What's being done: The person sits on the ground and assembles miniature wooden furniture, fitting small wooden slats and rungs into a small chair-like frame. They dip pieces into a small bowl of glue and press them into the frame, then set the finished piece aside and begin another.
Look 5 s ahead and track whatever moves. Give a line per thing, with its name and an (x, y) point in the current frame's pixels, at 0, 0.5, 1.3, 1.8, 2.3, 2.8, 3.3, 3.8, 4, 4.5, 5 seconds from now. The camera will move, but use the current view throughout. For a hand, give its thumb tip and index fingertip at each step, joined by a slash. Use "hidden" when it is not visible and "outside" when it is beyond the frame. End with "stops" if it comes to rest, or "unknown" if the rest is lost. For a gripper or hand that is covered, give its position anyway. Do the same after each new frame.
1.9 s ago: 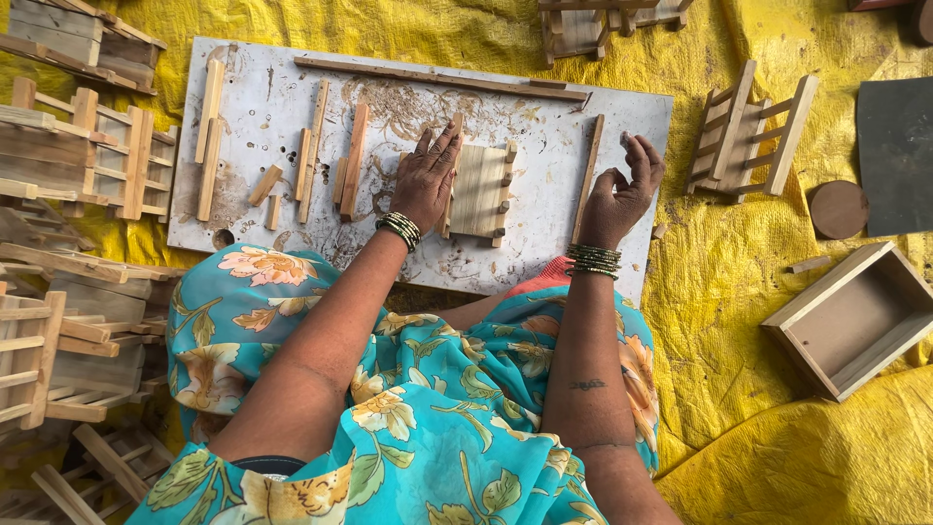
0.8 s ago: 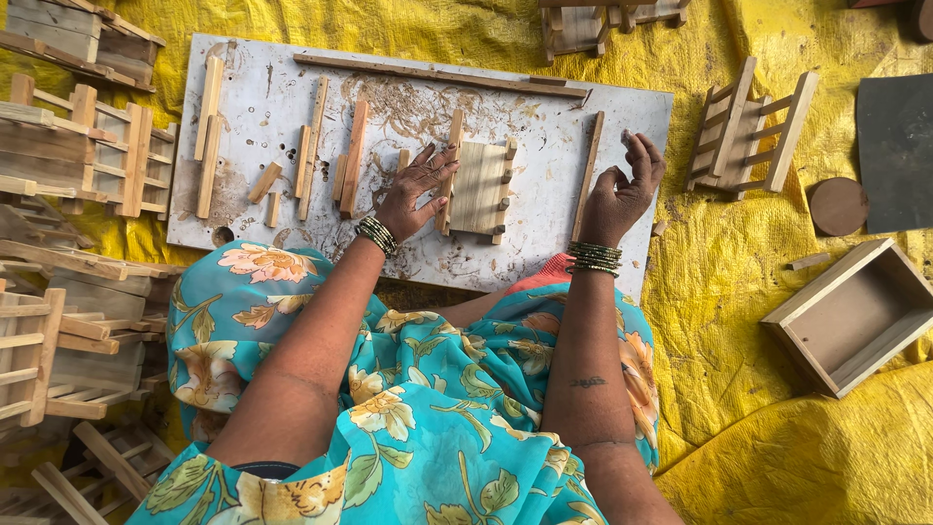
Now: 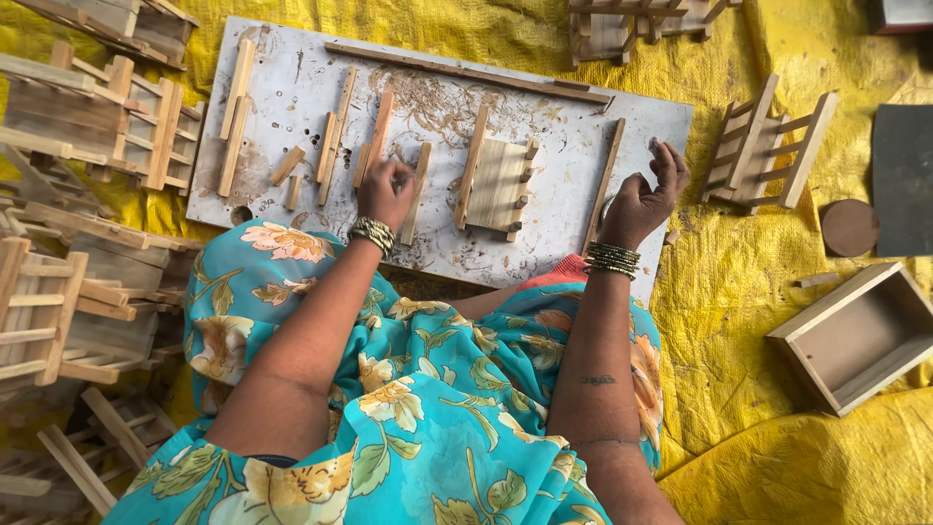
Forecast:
pale flat wooden slat: (415, 193) (433, 184) (427, 168) (407, 172) (417, 179) (420, 180) (415, 175) (417, 169) stops
left hand: (419, 168)/(411, 163) (452, 176)/(439, 162) (448, 170)/(430, 167) (426, 172)/(423, 171) (439, 182)/(431, 181) (438, 184)/(432, 183) (433, 180)/(429, 176) (436, 175)/(427, 172) (435, 176)/(427, 174) stops
right hand: (639, 181)/(656, 138) (640, 194)/(661, 153) (694, 233)/(709, 188) (664, 241)/(654, 185) (647, 234)/(639, 186) (672, 220)/(657, 189) (665, 223)/(650, 190) (642, 218)/(630, 197) (651, 220)/(638, 193) (626, 193)/(634, 157) (576, 169)/(551, 136)

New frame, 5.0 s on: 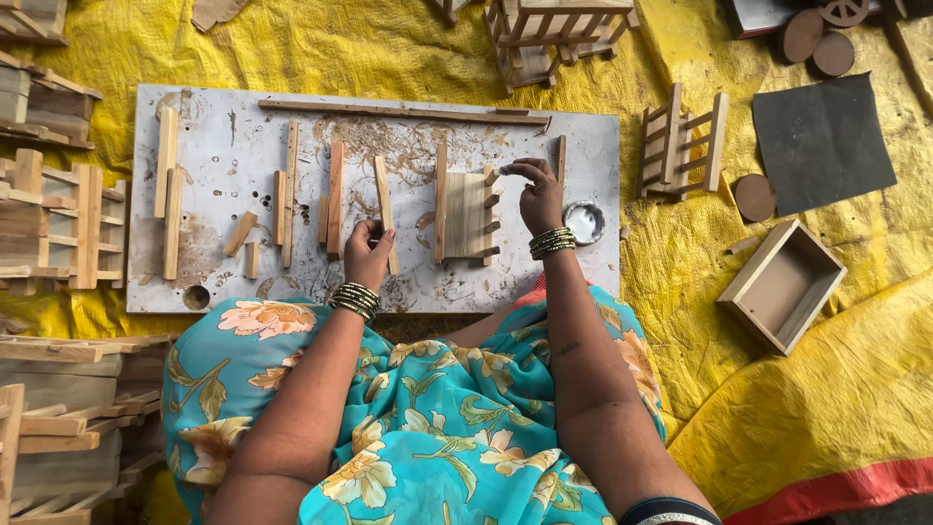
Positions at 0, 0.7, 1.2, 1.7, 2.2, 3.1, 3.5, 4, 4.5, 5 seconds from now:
right hand: (531, 188)/(503, 161) (526, 201)/(498, 159) (531, 197)/(495, 168) (534, 191)/(496, 167) (533, 191)/(499, 157) (532, 216)/(495, 184) (537, 209)/(499, 182) (533, 214)/(498, 176) (539, 221)/(509, 174) (544, 216)/(506, 192)

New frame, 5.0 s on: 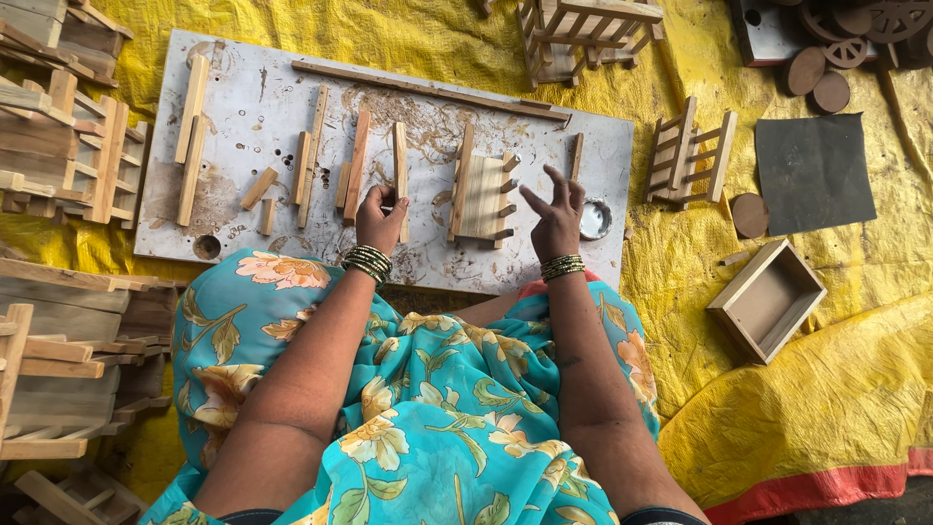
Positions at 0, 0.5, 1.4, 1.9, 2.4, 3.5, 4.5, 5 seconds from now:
pale flat wooden slat: (401, 181) (401, 181) hidden hidden (352, 176) (375, 180) stops
right hand: (549, 214)/(515, 186) (543, 215)/(514, 177) (565, 205)/(550, 169) (595, 193)/(595, 161) (600, 232)/(591, 199) (563, 216)/(538, 192) (538, 238)/(523, 191) (545, 230)/(515, 211)

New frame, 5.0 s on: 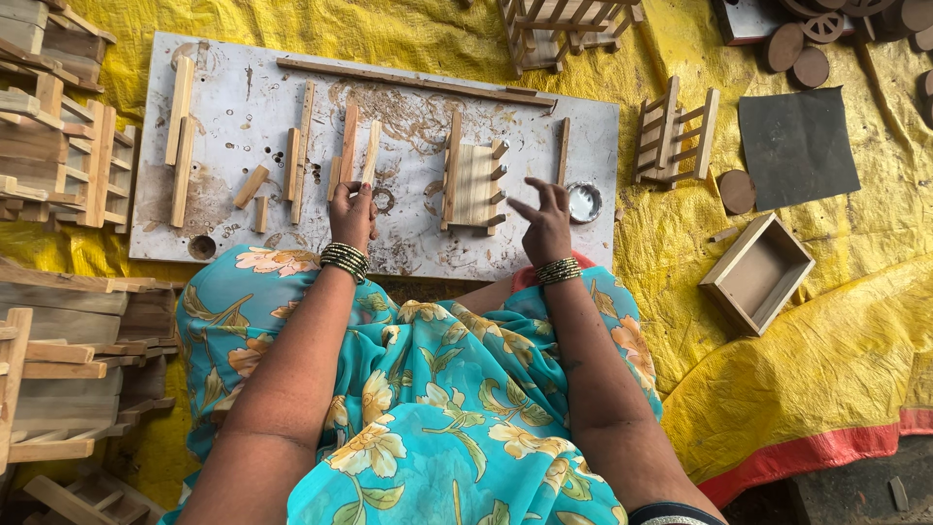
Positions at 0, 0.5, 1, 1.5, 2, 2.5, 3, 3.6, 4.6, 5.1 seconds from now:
pale flat wooden slat: (369, 172) (368, 172) (367, 172) (365, 174) (366, 173) (370, 171) (372, 169) (368, 169) (388, 168) (417, 166)
left hand: (370, 174)/(369, 181) (369, 173)/(368, 180) (369, 173)/(368, 180) (367, 176)/(366, 182) (369, 176)/(369, 184) (371, 175)/(370, 181) (372, 174)/(372, 180) (369, 169)/(368, 176) (391, 166)/(393, 167) (424, 172)/(425, 175)
right hand: (536, 217)/(506, 199) (530, 222)/(502, 187) (531, 218)/(502, 187) (595, 214)/(581, 187) (602, 213)/(591, 181) (550, 221)/(539, 192) (535, 234)/(502, 214) (534, 242)/(508, 200) (524, 211)/(525, 163) (505, 221)/(516, 173)

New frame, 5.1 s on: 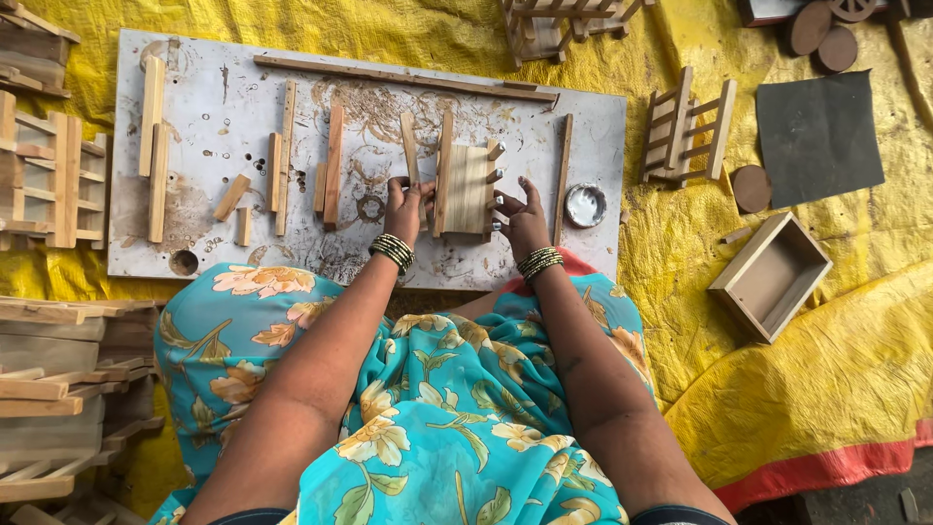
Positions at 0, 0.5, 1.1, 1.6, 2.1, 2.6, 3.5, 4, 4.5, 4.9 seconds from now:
pale flat wooden slat: (411, 162) (394, 149) (355, 142) (437, 149) (429, 155) stops
partly built miniature wooden frame with pegs: (466, 188) (446, 172) (438, 165) stops
left hand: (419, 168)/(420, 171) (402, 156)/(401, 155) (363, 161)/(356, 151) (444, 178)/(420, 166) (439, 178)/(416, 164) (438, 181)/(417, 168) (439, 185)/(418, 173) stops
right hand: (505, 218)/(516, 166) (484, 203)/(498, 146) (524, 168)/(546, 121) (538, 139)/(561, 110) (515, 143)/(527, 115) (511, 147)/(519, 120) (506, 152)/(513, 122) stops

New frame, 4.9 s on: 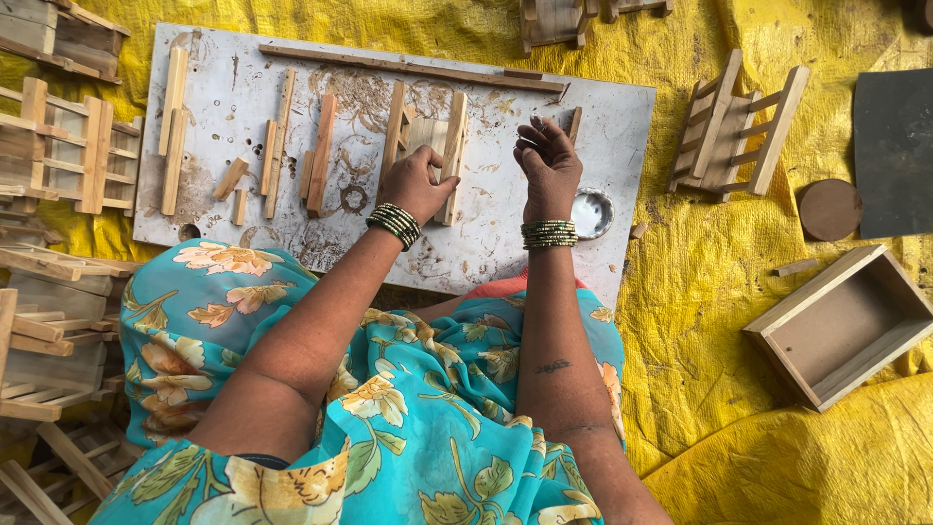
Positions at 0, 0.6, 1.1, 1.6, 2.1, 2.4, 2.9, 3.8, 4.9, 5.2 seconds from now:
left hand: (458, 183)/(439, 169) (462, 182)/(440, 167) (461, 181)/(440, 166) (461, 183)/(440, 168) (465, 182)/(442, 167) (459, 181)/(434, 159) (460, 169)/(457, 120) stops

